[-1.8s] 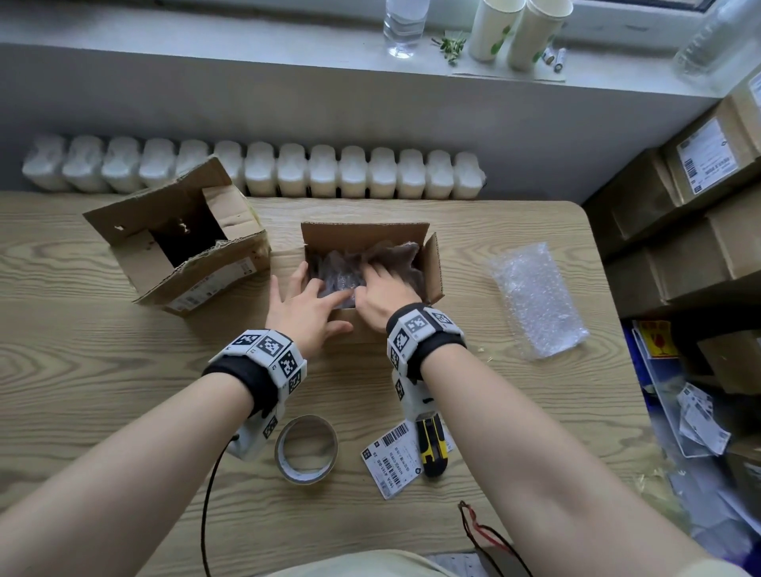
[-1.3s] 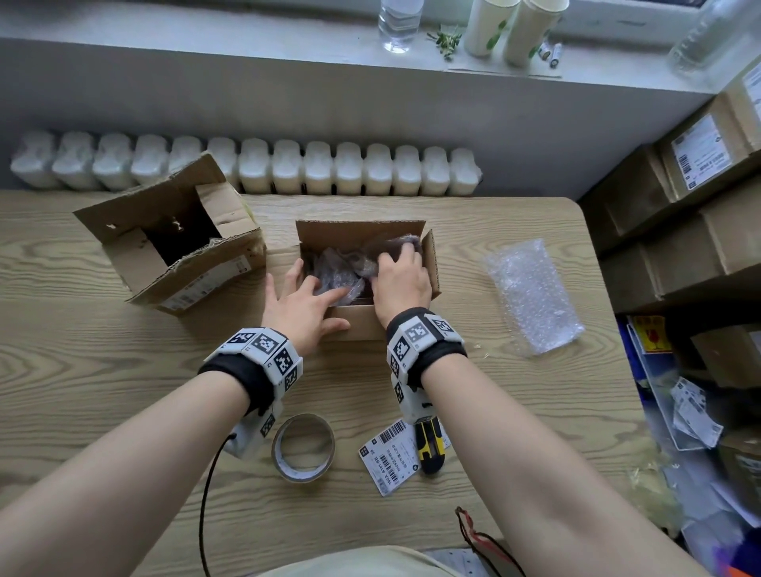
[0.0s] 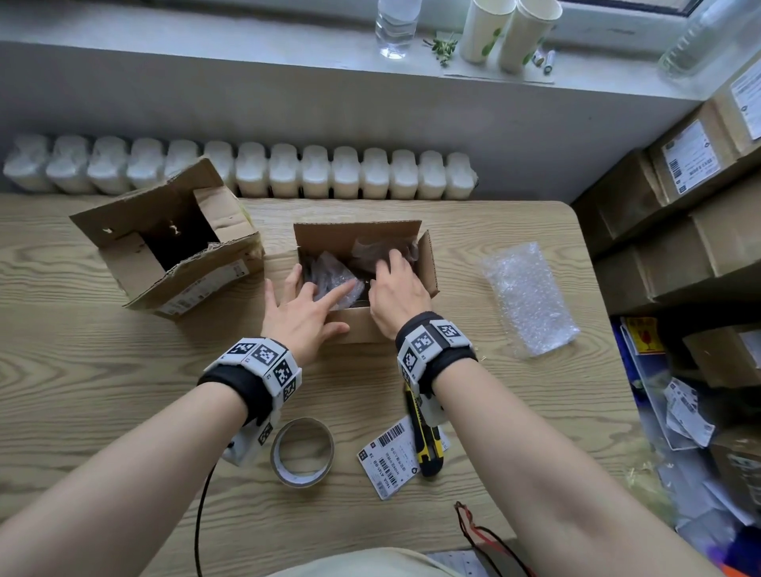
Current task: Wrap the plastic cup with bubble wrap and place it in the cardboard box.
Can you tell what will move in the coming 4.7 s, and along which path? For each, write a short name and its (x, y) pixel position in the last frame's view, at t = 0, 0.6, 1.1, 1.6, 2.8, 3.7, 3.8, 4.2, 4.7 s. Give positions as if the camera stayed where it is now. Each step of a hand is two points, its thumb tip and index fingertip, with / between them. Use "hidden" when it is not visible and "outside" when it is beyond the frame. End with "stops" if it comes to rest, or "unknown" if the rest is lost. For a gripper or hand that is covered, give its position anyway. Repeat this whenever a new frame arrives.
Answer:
flat bubble wrap sheet: (530, 299) (530, 299) (530, 299) (530, 299) (530, 299) (526, 294) (528, 297) (562, 310) (541, 275)
crumpled bubble wrap bundle: (384, 253) (387, 258) (385, 262) (382, 265) (389, 269) (389, 269) (389, 269) (389, 269) hidden
left hand: (351, 318)/(353, 275) (352, 319)/(342, 288) (352, 319)/(356, 271) (352, 318)/(344, 283) (536, 324)/(531, 300) (514, 340)/(526, 319) (513, 342)/(525, 320) (539, 298)/(557, 274) (519, 230)/(520, 223)
right hand: (374, 283)/(378, 274) (384, 287)/(387, 270) (365, 284)/(370, 260) (367, 287)/(362, 263) (564, 330)/(564, 308) (552, 334)/(548, 316) (561, 328)/(555, 317) (597, 305)/(589, 294) (606, 251)/(602, 238)

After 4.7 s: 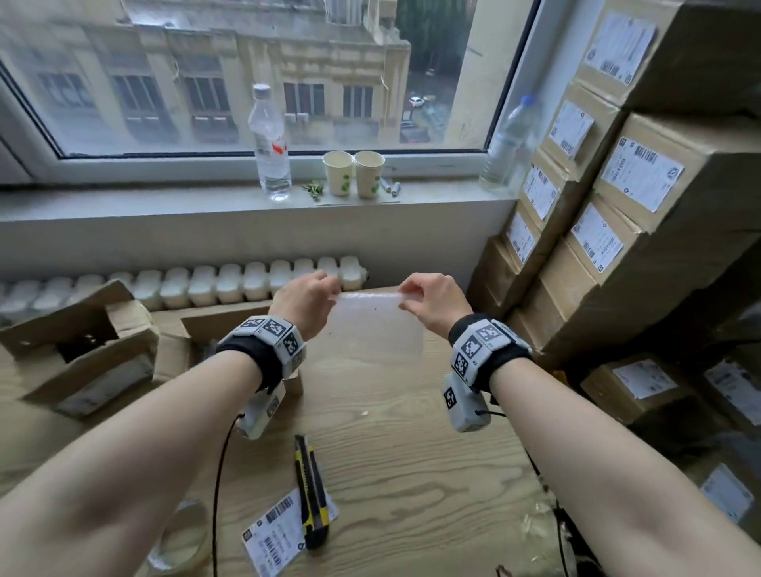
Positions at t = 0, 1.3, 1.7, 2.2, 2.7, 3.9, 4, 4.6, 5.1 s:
flat bubble wrap sheet: (366, 330) (240, 345) (241, 349) (244, 347) (242, 345) (242, 362) (238, 364) (231, 368) (229, 361)
left hand: (331, 296)/(335, 292) (189, 397)/(194, 397) (194, 379)/(203, 385) (196, 383)/(205, 390) (225, 371)/(227, 375) (225, 381)/(216, 357) (220, 384)/(207, 359) (199, 391)/(206, 391) (223, 390)/(233, 365)
right hand: (400, 303)/(398, 295) (294, 375)/(283, 369) (276, 365)/(268, 366) (286, 366)/(277, 376) (266, 354)/(267, 333) (256, 376)/(274, 345) (256, 380)/(275, 348) (237, 391)/(263, 354) (228, 380)/(240, 353)

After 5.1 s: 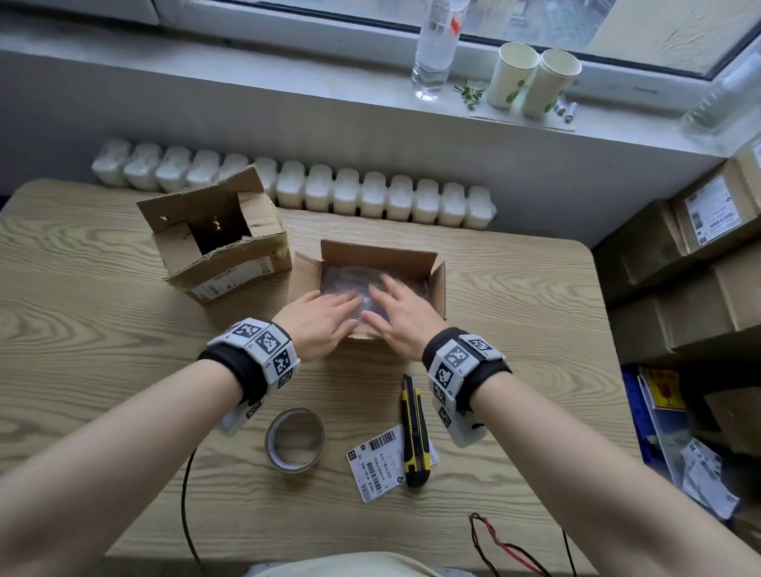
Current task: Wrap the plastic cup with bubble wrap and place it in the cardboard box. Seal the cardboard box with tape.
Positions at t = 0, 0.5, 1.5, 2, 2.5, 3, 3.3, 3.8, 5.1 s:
small brown cardboard box: (371, 292) (371, 292) (371, 292) (369, 306) (373, 307) (372, 304) (373, 302) (372, 298) (362, 329)
left hand: (358, 320)/(365, 293) (361, 317)/(360, 306) (343, 313)/(346, 274) (334, 321)/(297, 261) (346, 359)/(343, 312) (331, 313)/(333, 284) (333, 309)/(334, 294) (350, 323)/(337, 297) (328, 354)/(342, 314)
right hand: (364, 311)/(372, 282) (375, 315)/(378, 295) (391, 307)/(394, 286) (406, 325)/(436, 287) (389, 352)/(410, 313) (420, 318)/(420, 295) (413, 313)/(424, 284) (382, 305)/(403, 240) (386, 353)/(375, 311)

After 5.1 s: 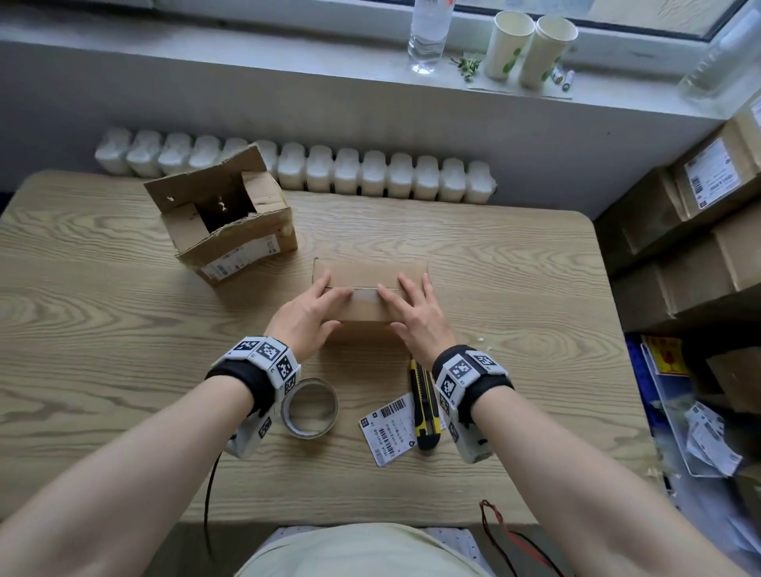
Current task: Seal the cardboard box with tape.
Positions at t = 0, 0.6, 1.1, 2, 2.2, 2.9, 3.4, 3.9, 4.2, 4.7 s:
small brown cardboard box: (370, 297) (366, 312) (366, 311) (365, 316) (365, 313) (367, 324) stops
roll of packing tape: (309, 408) (309, 408) (317, 414) (321, 397) (315, 370) (363, 309) (363, 309) (363, 310) stops
left hand: (338, 324)/(350, 285) (329, 340)/(338, 307) (328, 388)/(328, 379) (308, 400)/(314, 390) (310, 367)/(315, 361) (371, 289)/(369, 293) (375, 292)/(372, 294) (377, 295)/(378, 296) (374, 307)/(374, 304) (376, 303)/(376, 304)
right hand: (394, 322)/(381, 282) (388, 333)/(374, 298) (394, 332)/(375, 297) (392, 334)/(373, 301) (395, 336)/(371, 301) (385, 297)/(374, 303) (389, 294)/(385, 302) (386, 298)/(384, 316) (388, 303)/(390, 311) (389, 308)/(392, 311)

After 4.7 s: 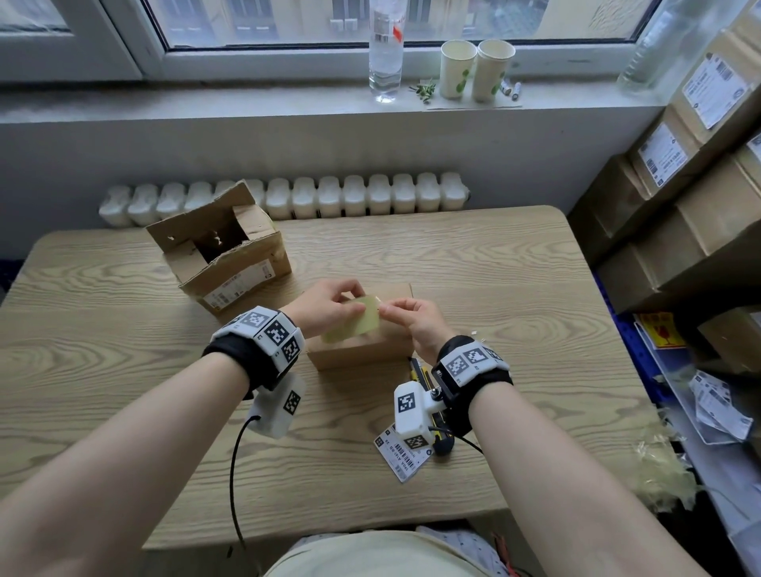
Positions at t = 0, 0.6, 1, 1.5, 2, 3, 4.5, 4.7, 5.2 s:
roll of packing tape: (354, 319) (368, 311) (381, 314) (368, 297) (370, 298) (381, 301) (377, 298) (359, 300) (347, 304)
left hand: (365, 303)/(365, 304) (388, 289)/(379, 291) (396, 348)/(378, 301) (350, 307)/(340, 305) (352, 305)/(347, 287) (390, 303)/(360, 293) (354, 307)/(356, 289) (334, 307)/(336, 288) (329, 316)/(324, 292)
right hand: (379, 308)/(381, 310) (395, 306)/(400, 304) (402, 298)/(410, 302) (405, 301)/(410, 300) (424, 300)/(429, 301) (423, 310)/(424, 313) (402, 352)/(389, 281) (401, 351)/(390, 285) (385, 349)/(377, 280)

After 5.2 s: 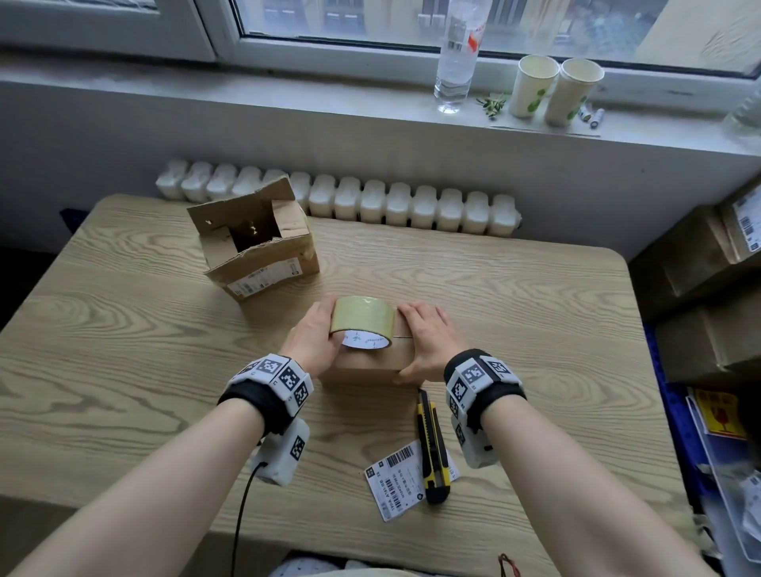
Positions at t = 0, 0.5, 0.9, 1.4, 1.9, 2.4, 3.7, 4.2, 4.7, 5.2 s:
small brown cardboard box: (372, 349) (368, 344) (366, 344) (361, 345) (361, 342) (364, 341) (353, 336) (354, 335) (350, 337) (363, 335)
roll of packing tape: (363, 322) (336, 319) (336, 321) (312, 316) (313, 314) (273, 320) (278, 328) (272, 327) (271, 332) (270, 347)
left hand: (342, 331)/(342, 305) (313, 328)/(318, 307) (315, 329)/(318, 312) (283, 330)/(293, 305) (299, 322)/(303, 299) (250, 337)/(255, 309) (254, 343)/(259, 319) (248, 336)/(255, 316) (256, 342)/(255, 326) (281, 360)/(254, 348)
right hand: (394, 376)/(400, 301) (398, 374)/(400, 305) (366, 373)/(375, 301) (370, 371)/(374, 304) (344, 371)/(354, 296) (351, 366)/(358, 298) (305, 366)/(319, 295) (310, 365)/(325, 302) (301, 362)/(332, 298) (318, 360)/(312, 303)

